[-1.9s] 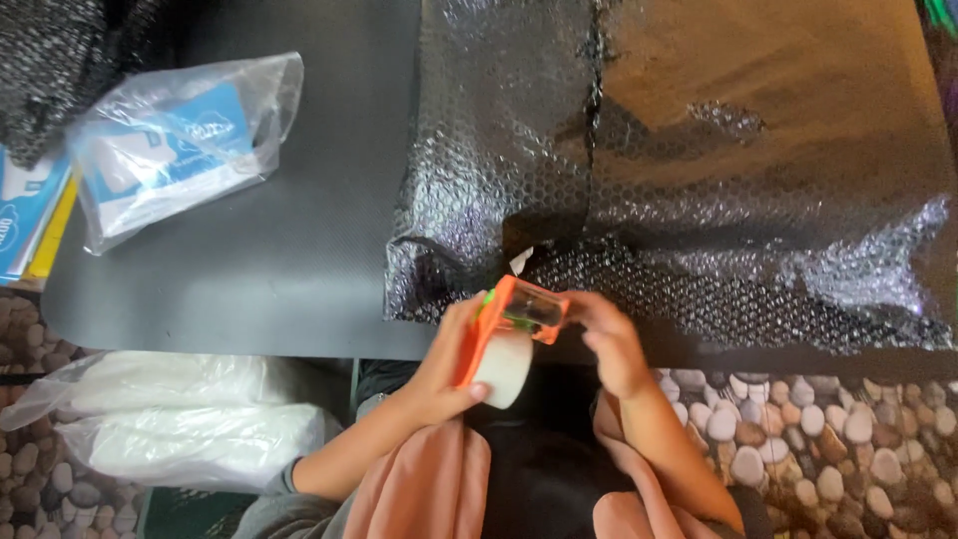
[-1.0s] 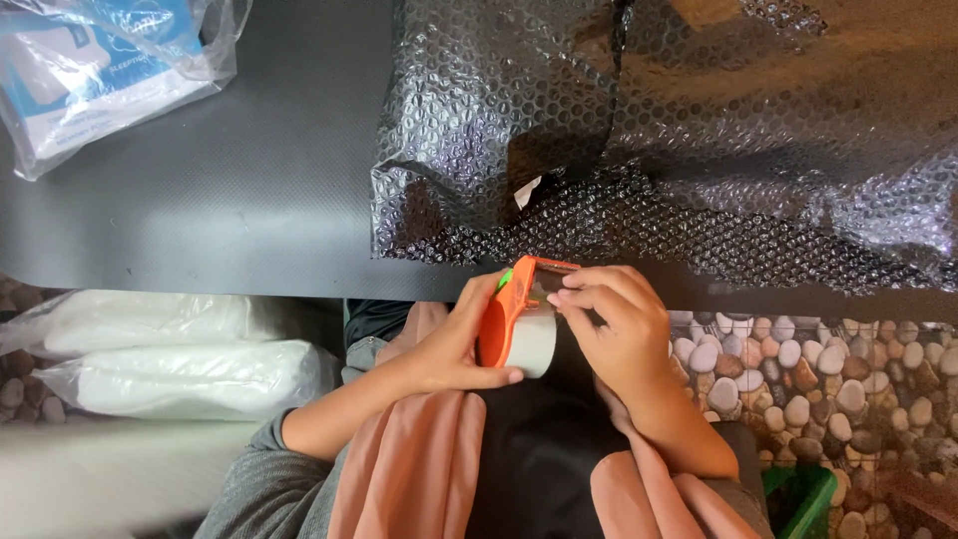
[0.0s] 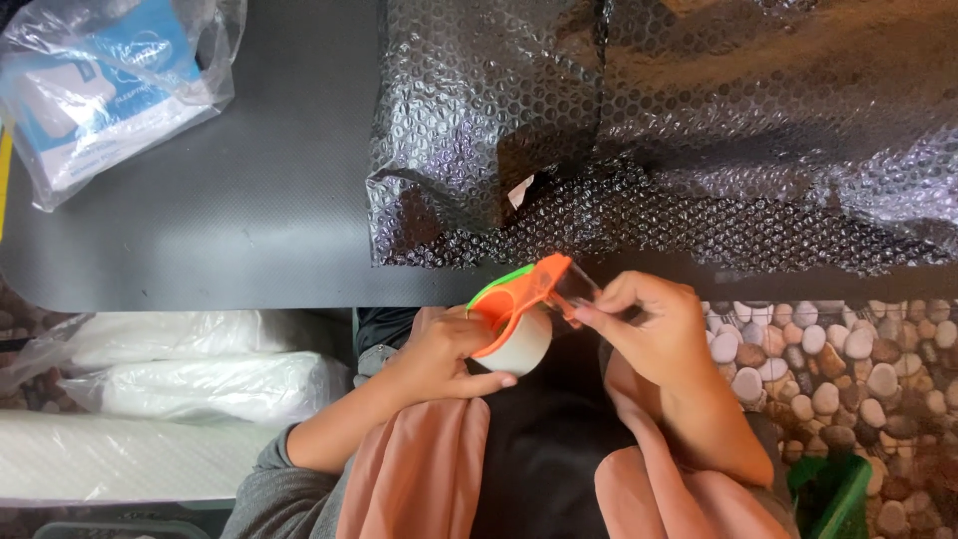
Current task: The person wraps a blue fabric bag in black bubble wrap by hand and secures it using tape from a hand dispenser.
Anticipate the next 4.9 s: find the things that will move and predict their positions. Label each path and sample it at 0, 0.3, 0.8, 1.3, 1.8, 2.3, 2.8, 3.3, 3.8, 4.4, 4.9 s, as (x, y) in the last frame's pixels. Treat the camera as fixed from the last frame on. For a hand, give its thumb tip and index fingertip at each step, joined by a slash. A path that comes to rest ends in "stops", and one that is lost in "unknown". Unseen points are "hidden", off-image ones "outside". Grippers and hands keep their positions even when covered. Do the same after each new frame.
orange tape dispenser: (516, 314) (519, 323) (517, 330) (512, 328) (150, 163) (180, 180) stops
piece of clear tape: hidden hidden hidden (584, 272) outside outside outside outside outside outside outside
left hand: (515, 378)/(481, 364) (507, 386)/(468, 366) (503, 383)/(477, 371) (490, 383)/(469, 355) (206, 184)/(170, 228) (544, 169)/(532, 50) (610, 11)/outside outside outside outside outside
right hand: (572, 309)/(600, 319) (628, 301)/(652, 306) (592, 276)/(620, 286) (564, 301)/(591, 305) (696, 203)/(789, 130) (648, 56)/outside (631, 88)/(698, 1) (625, 75)/outside outside outside outside

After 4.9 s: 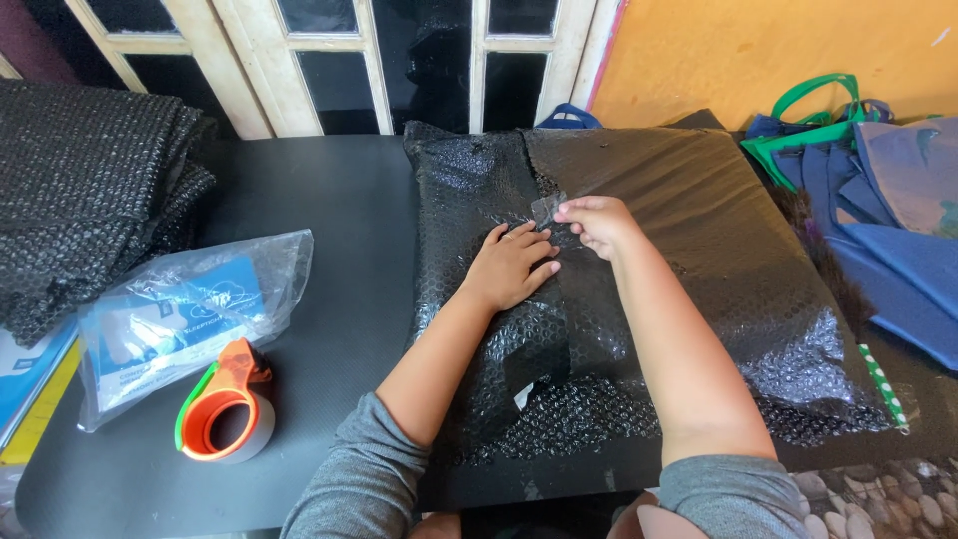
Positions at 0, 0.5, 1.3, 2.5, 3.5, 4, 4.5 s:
orange tape dispenser: (226, 409) (226, 409) (226, 409) (226, 409) (226, 409) (226, 409) (195, 488)
black bubble-wrapped parcel: (629, 287) (629, 287) (629, 287) (627, 302) (621, 317) (526, 313) (499, 321)
piece of clear tape: (548, 210) (548, 212) hidden (598, 279) stops
left hand: (557, 265)/(552, 259) (557, 264)/(550, 256) (559, 269)/(553, 255) (587, 402)/(585, 390) (448, 427)/(397, 362) (356, 411)/(305, 370) (245, 527)/(137, 478)
right hand: (560, 210)/(561, 207) (553, 215)/(554, 218) (535, 239)/(545, 212) (587, 414)/(585, 375) (834, 379)/(879, 351) (691, 357)/(713, 339) (728, 431)/(762, 403)

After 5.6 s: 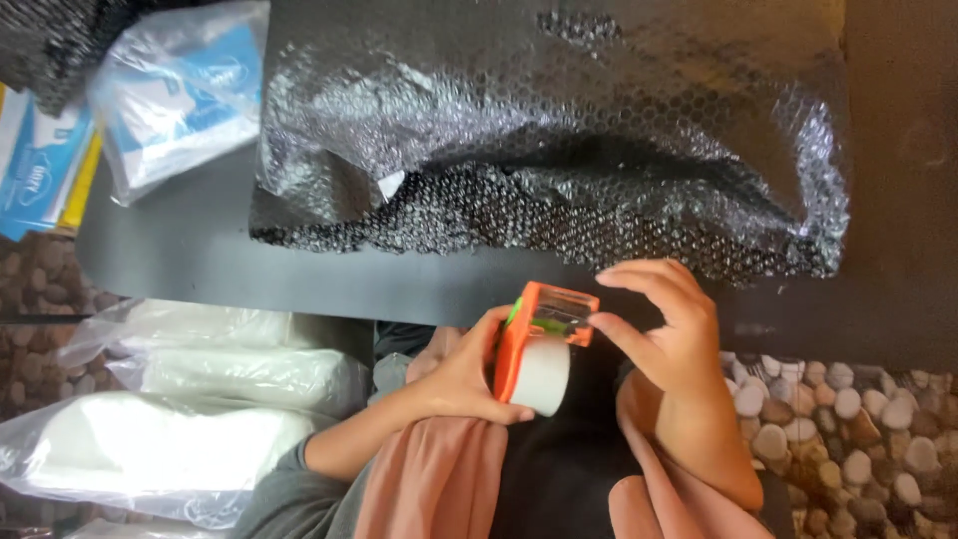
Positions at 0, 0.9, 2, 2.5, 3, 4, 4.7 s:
orange tape dispenser: (539, 344) (527, 295) (553, 325) (567, 336) (579, 338) (581, 321) (582, 326)
left hand: (523, 419)/(523, 306) (526, 369)/(501, 344) (533, 396)/(508, 385) (535, 397)/(506, 389) (534, 396)/(514, 392) (536, 377)/(518, 376) (533, 386)/(516, 380)
right hand: (593, 308)/(605, 277) (574, 280)/(585, 289) (630, 308)/(640, 313) (661, 286)/(686, 290) (645, 270)/(677, 279) (555, 382)/(587, 412) (632, 280)/(657, 282)

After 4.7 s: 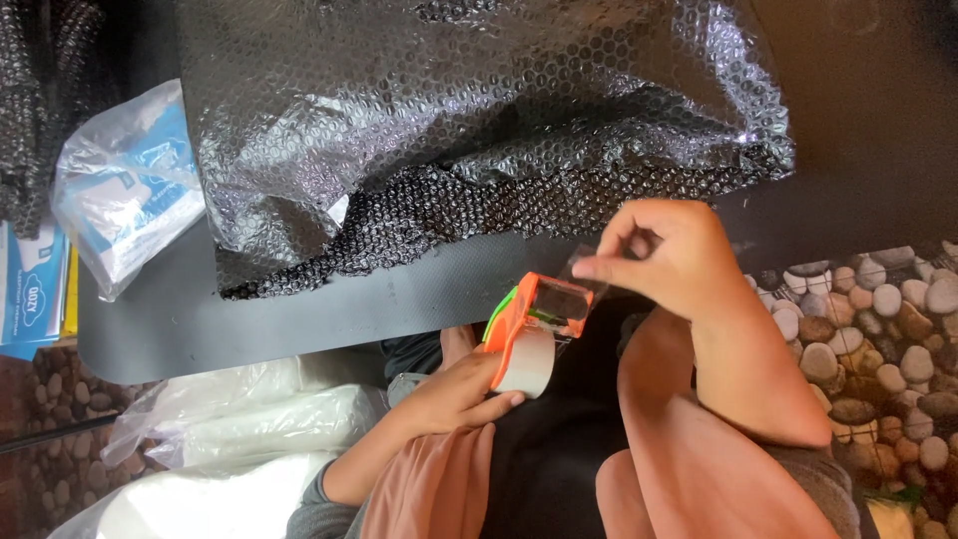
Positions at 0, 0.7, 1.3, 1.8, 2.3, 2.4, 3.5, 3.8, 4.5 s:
orange tape dispenser: (531, 332) (538, 345) (553, 339) (561, 336) (547, 318) (555, 318) (538, 320) (539, 319) (548, 324)
piece of clear tape: hidden (579, 287) outside outside outside stops
left hand: (520, 395)/(505, 393) (525, 407)/(506, 402) (538, 397)/(522, 390) (541, 390)/(524, 384) (537, 380)/(527, 376) (544, 381)/(549, 362) (528, 380)/(515, 379) (540, 393)/(524, 374) (542, 383)/(501, 371)
right hand: (577, 271)/(603, 265) (559, 281)/(585, 282) outside outside outside outside (580, 317)/(590, 313) (581, 311)/(601, 306) (607, 271)/(628, 269)

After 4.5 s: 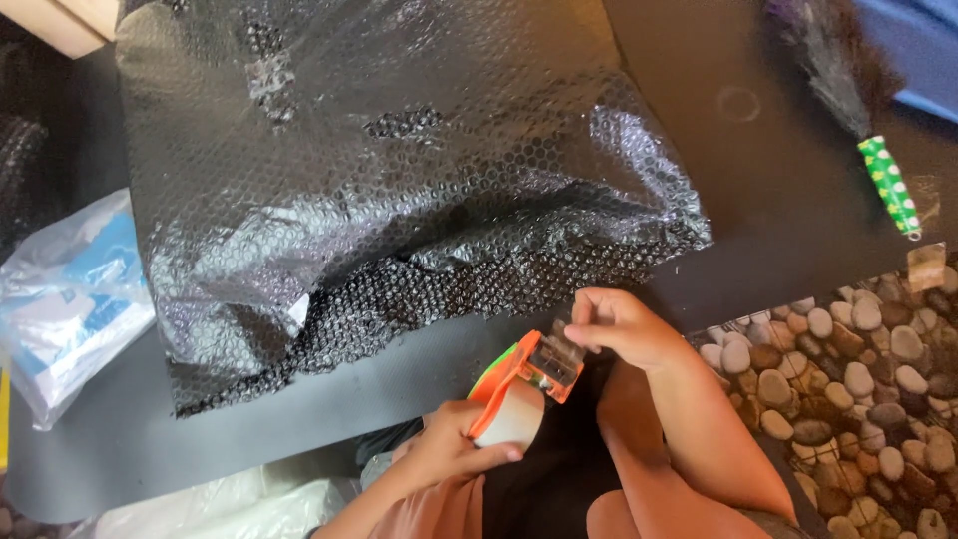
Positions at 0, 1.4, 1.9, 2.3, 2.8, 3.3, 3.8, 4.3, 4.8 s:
orange tape dispenser: (519, 391) (537, 376) (533, 375) (529, 374) (506, 380) (505, 372) (514, 382) (517, 386) (524, 393)
piece of clear tape: (567, 332) (889, 256) (868, 261) (880, 255) stops
left hand: (521, 453)/(480, 445) (531, 426)/(495, 423) (527, 426)/(491, 423) (521, 429)/(503, 426) (515, 445)/(506, 430) (510, 441)/(502, 426) (514, 439)/(485, 437) stops
right hand: (569, 333)/(587, 329) (884, 258)/(864, 271) (886, 264)/(864, 276) (870, 282)/(882, 281) (531, 357)/(538, 360) (533, 367)/(546, 363) (586, 355)/(611, 353) (562, 318)/(587, 320) (566, 343)/(589, 354)

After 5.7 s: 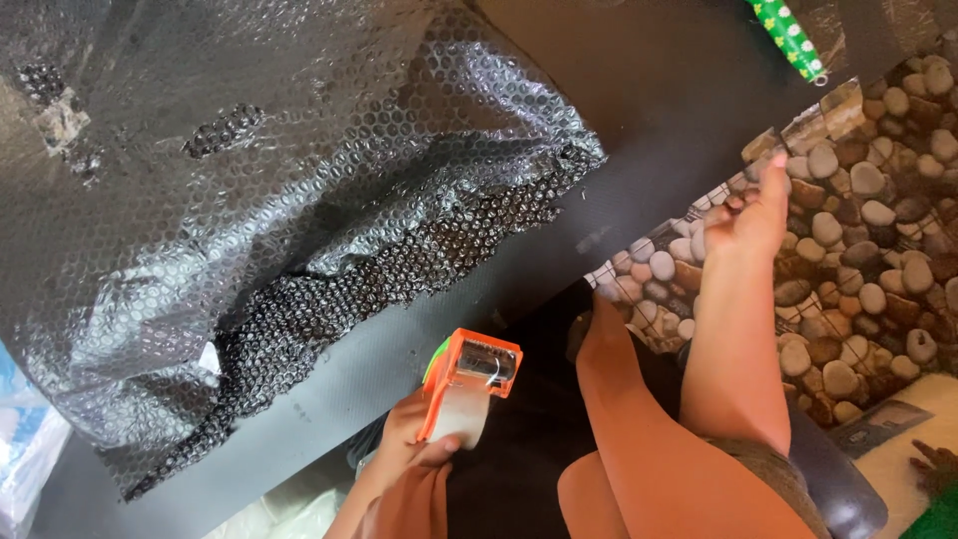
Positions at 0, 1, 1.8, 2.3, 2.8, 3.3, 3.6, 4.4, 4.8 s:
orange tape dispenser: (467, 386) (415, 376) (420, 372) (422, 366) (436, 390) (435, 383) (443, 363) (417, 345) (385, 361)
piece of clear tape: hidden hidden hidden hidden (476, 314) (521, 280) (726, 157) (701, 167) (701, 167)
left hand: (456, 436)/(438, 441) (444, 430)/(438, 370) (436, 436)/(416, 436) (442, 429)/(413, 442) (438, 442)/(426, 436) (440, 430)/(434, 400) (440, 412)/(423, 408) (443, 397)/(439, 356) (432, 404)/(415, 352)
right hand: (783, 153)/(761, 170) (423, 367)/(423, 343) (431, 387)/(457, 378) (481, 361)/(524, 363) (460, 311)/(492, 286) (540, 247)/(570, 254) (739, 156)/(736, 192) (536, 257)/(548, 223) (389, 343)/(392, 329)

